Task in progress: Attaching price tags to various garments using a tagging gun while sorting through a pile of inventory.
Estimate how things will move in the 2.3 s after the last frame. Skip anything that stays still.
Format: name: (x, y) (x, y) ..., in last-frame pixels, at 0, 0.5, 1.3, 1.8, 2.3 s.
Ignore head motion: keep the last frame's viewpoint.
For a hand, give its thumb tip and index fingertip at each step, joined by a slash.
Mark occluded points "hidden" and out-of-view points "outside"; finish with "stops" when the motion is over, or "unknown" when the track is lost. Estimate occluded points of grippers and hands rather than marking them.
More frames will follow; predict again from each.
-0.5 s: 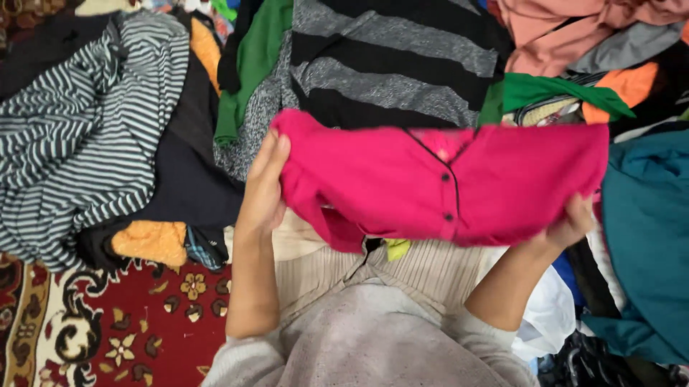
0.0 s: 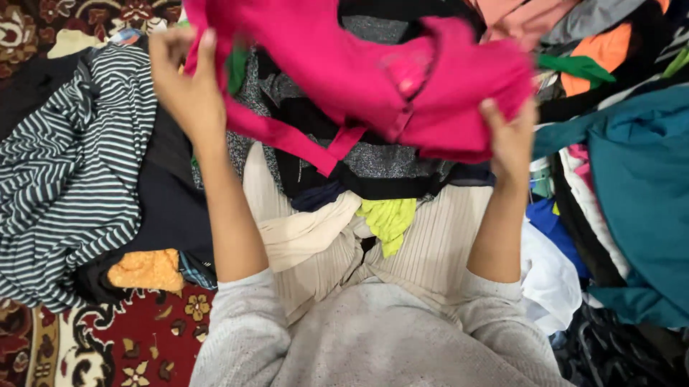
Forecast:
pink cardigan with black trim: (377, 86) (372, 113) (373, 130) (378, 137) (363, 206)
left hand: (207, 36)/(189, 41) (306, 112)/(288, 116) (311, 116)/(294, 84) (317, 140)/(277, 107) (278, 231)/(270, 199)
right hand: (484, 101)/(511, 79) (457, 158)/(470, 160) (485, 172)/(490, 151) (504, 187)/(502, 176) (525, 261)/(522, 263)

